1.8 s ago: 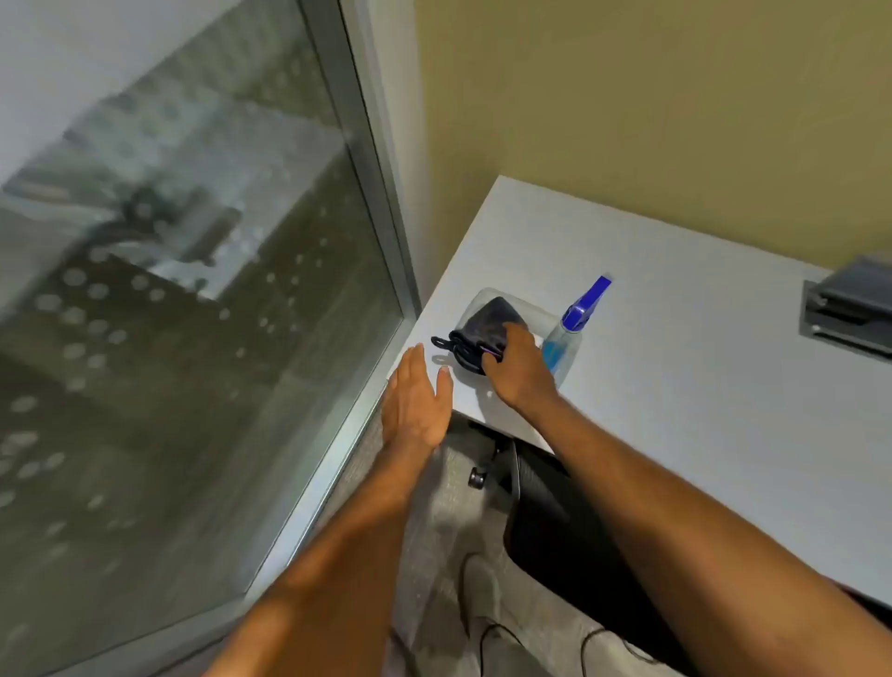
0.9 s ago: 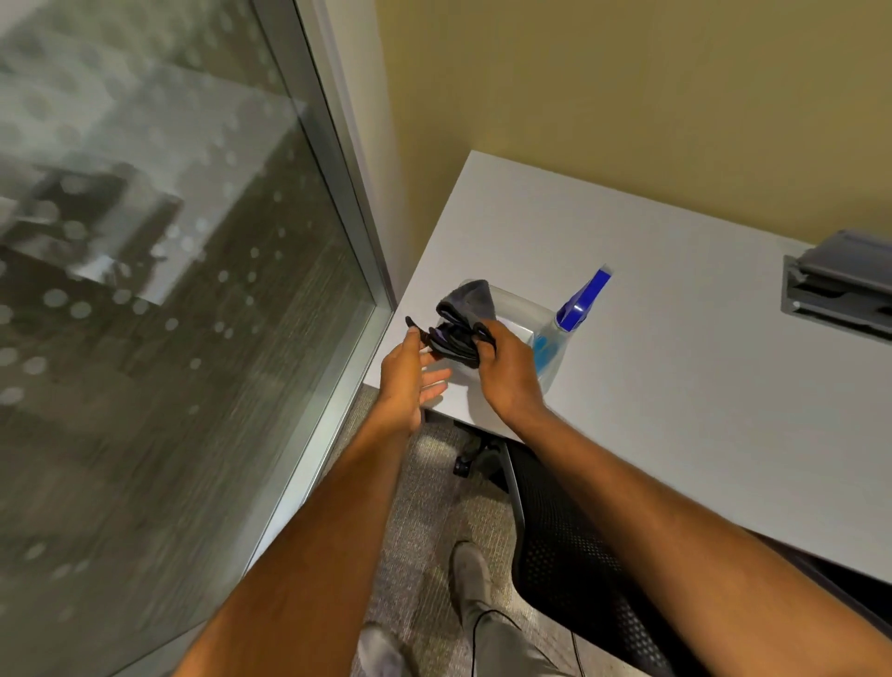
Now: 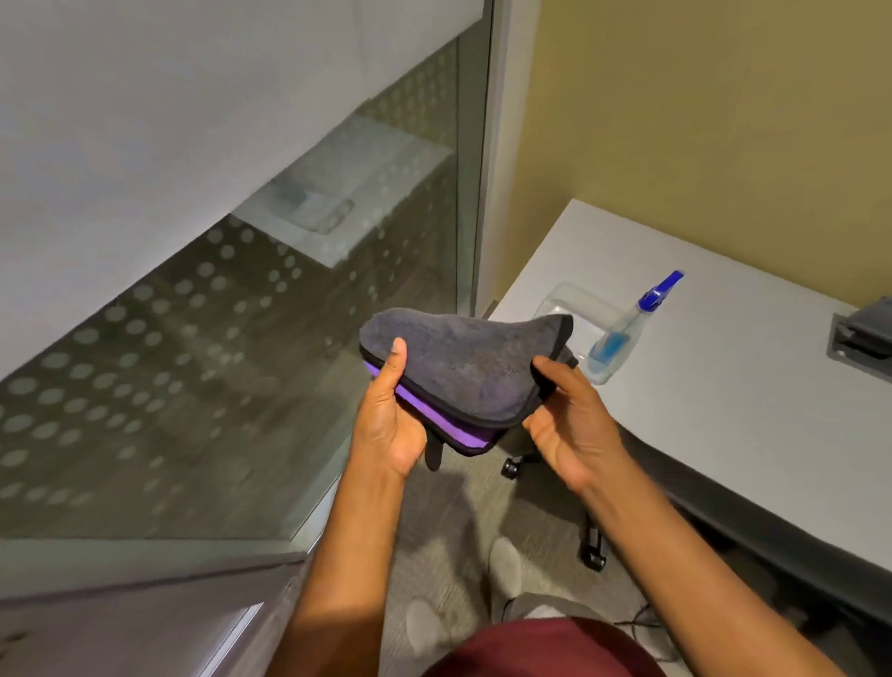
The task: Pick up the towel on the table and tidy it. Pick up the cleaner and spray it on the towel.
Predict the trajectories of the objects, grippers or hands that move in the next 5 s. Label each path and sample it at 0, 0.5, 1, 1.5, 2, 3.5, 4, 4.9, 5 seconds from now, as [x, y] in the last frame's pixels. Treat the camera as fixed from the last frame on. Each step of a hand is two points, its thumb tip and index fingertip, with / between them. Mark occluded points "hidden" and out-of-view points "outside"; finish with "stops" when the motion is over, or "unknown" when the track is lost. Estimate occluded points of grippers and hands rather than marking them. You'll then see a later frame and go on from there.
gray and purple towel: [467, 374] [356, 488] [315, 616] [335, 581] [338, 534] [399, 481] [439, 424] stops
left hand: [409, 343]/[428, 334] [295, 502]/[317, 476] [246, 532]/[252, 468] [269, 506]/[281, 482] [297, 443]/[309, 455] [334, 446]/[368, 429] [360, 376]/[397, 383] stops
right hand: [528, 362]/[521, 339] [381, 501]/[392, 440] [328, 552]/[306, 527] [366, 489]/[356, 486] [401, 442]/[392, 449] [460, 391]/[453, 380] [508, 363]/[503, 352] [621, 326]/[663, 316] [610, 326]/[653, 310]

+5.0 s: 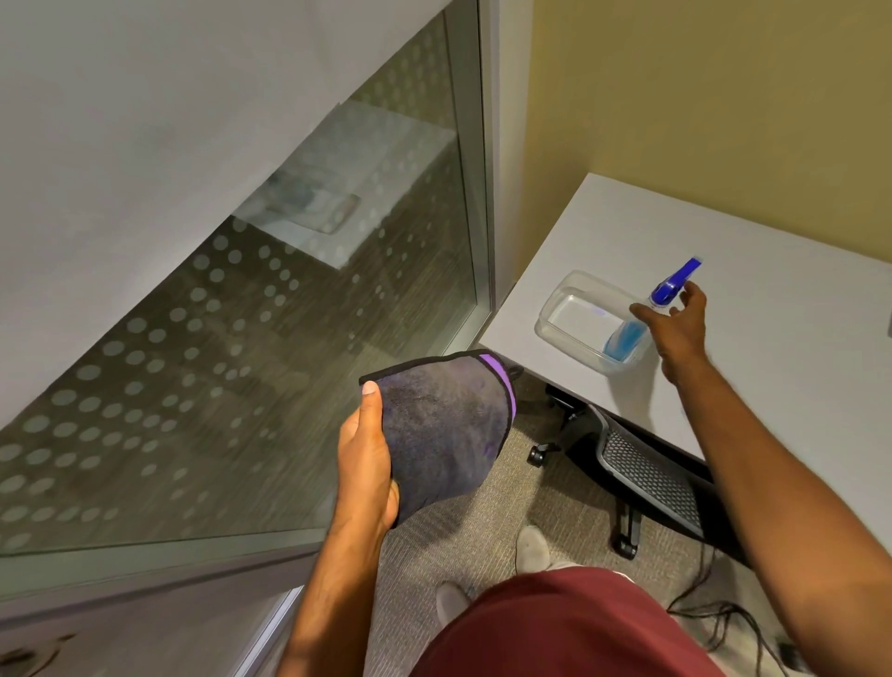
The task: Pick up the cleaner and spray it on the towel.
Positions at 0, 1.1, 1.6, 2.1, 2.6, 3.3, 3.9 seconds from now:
gray and purple towel: [442, 426] [450, 371] [411, 309] [402, 316] [401, 315] [389, 298] [383, 296]
spray cleaner bottle with blue nozzle: [640, 324] [627, 296] [524, 412] [523, 406] [566, 409] [554, 414] [567, 402]
left hand: [368, 383]/[406, 383] [385, 326]/[418, 336] [358, 270]/[393, 274] [344, 274]/[384, 277] [329, 276]/[369, 275] [318, 257]/[355, 258] [310, 256]/[346, 255]
right hand: [633, 308]/[681, 287] [645, 199]/[631, 212] [465, 303]/[479, 352] [475, 286]/[482, 334] [509, 272]/[513, 330] [472, 287]/[487, 342] [509, 263]/[514, 318]

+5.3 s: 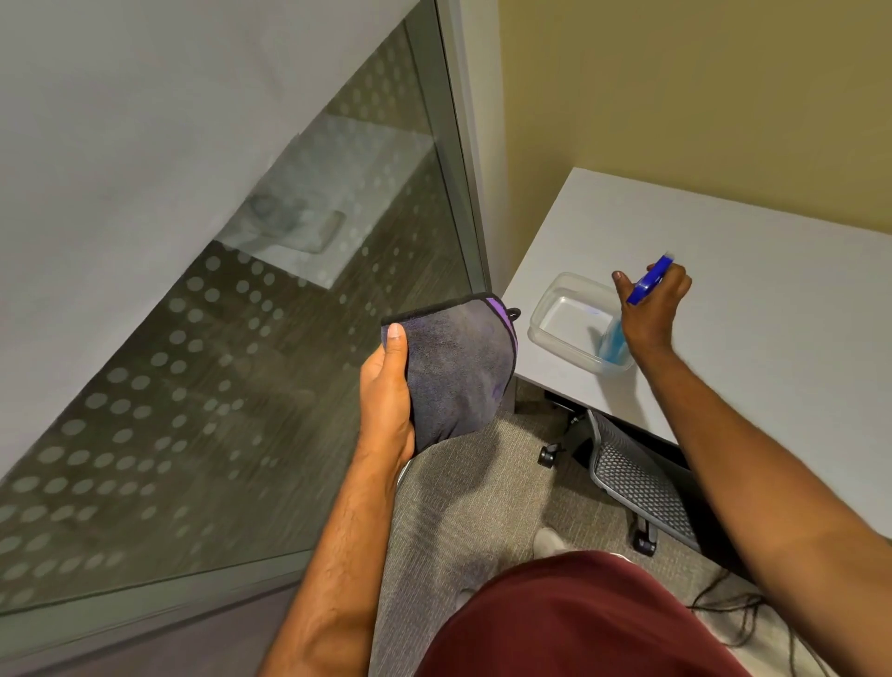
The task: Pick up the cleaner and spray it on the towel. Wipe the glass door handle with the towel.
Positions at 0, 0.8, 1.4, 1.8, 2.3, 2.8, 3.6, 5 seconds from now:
gray and purple towel: [454, 366] [478, 361] [415, 442] [303, 591] outside outside outside outside
spray cleaner bottle with blue nozzle: [626, 321] [652, 344] [652, 344] [652, 344] hidden hidden hidden hidden
left hand: [399, 327]/[432, 331] [428, 326]/[449, 329] [366, 387]/[376, 423] [188, 554]/[246, 575] outside outside outside outside
right hand: [616, 276]/[654, 270] [624, 304]/[693, 284] [418, 426]/[414, 385] [306, 575]/[310, 544] outside outside outside outside

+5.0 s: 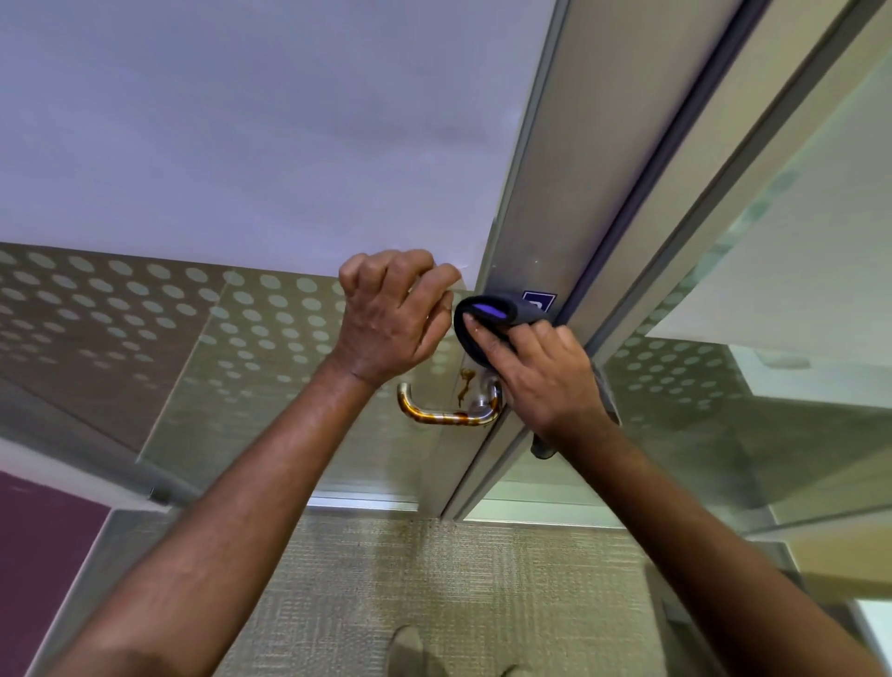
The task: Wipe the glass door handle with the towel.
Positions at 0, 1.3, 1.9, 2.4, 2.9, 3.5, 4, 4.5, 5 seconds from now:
gray and purple towel: [510, 335] [520, 337] [517, 339] [519, 349] [523, 350] [524, 347] [522, 355] [500, 367] [550, 392]
left hand: [441, 290]/[444, 266] [442, 286]/[447, 262] [453, 301]/[461, 238] [455, 296]/[468, 242] [456, 292]/[470, 240] [456, 291]/[469, 237] [456, 292]/[471, 240] [451, 293]/[465, 241] [445, 288]/[459, 239]
right hand: [503, 352]/[484, 307] [526, 361]/[502, 316] [529, 393]/[500, 319] [527, 394]/[499, 325] [531, 376]/[504, 329] [543, 394]/[512, 333] [531, 375]/[510, 336] [505, 396]/[479, 352] [560, 363]/[533, 317]

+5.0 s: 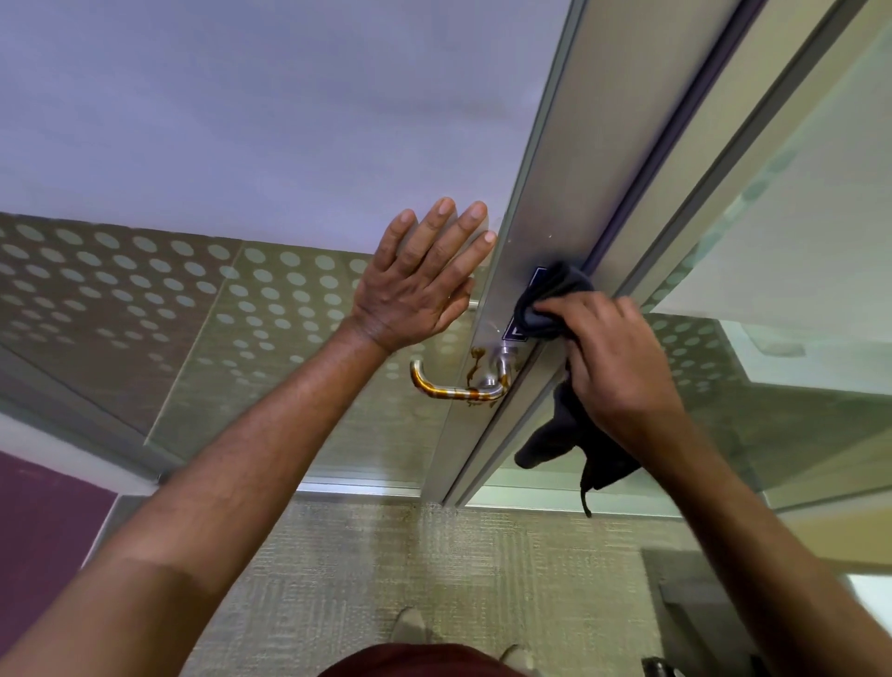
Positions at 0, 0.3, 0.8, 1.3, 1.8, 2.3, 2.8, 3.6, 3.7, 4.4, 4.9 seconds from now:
gray and purple towel: [564, 366] [524, 349] [504, 367] [509, 368] [518, 377] [512, 400] [501, 364] [514, 364] [507, 388] [510, 416] [490, 400]
right hand: [575, 337]/[548, 293] [533, 369]/[509, 317] [503, 407]/[482, 352] [502, 416]/[490, 345] [528, 388]/[514, 349] [531, 382]/[520, 347] [511, 376]/[496, 356] [527, 378]/[503, 348] [508, 384]/[491, 352] [505, 392]/[496, 356] [489, 397]/[484, 375]

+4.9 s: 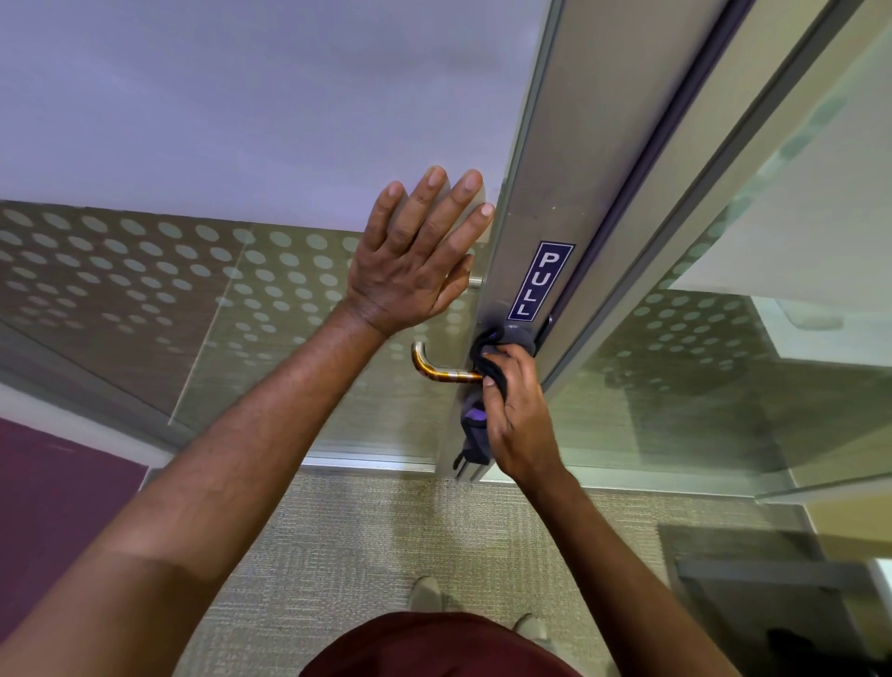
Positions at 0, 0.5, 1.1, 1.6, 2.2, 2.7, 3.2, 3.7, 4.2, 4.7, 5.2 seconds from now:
gray and purple towel: [489, 384] [478, 398] [491, 397] [470, 386] [496, 396] [448, 412] [434, 378] [420, 458] [406, 458] [454, 373] [499, 418]
right hand: [487, 381]/[484, 357] [462, 377]/[475, 360] [488, 413]/[495, 355] [450, 404]/[456, 364] [489, 413]/[494, 359] [431, 406]/[442, 375] [421, 404]/[435, 354] [407, 368]/[432, 363] [403, 347]/[421, 359] [458, 398]/[450, 354] [471, 389]/[479, 356]

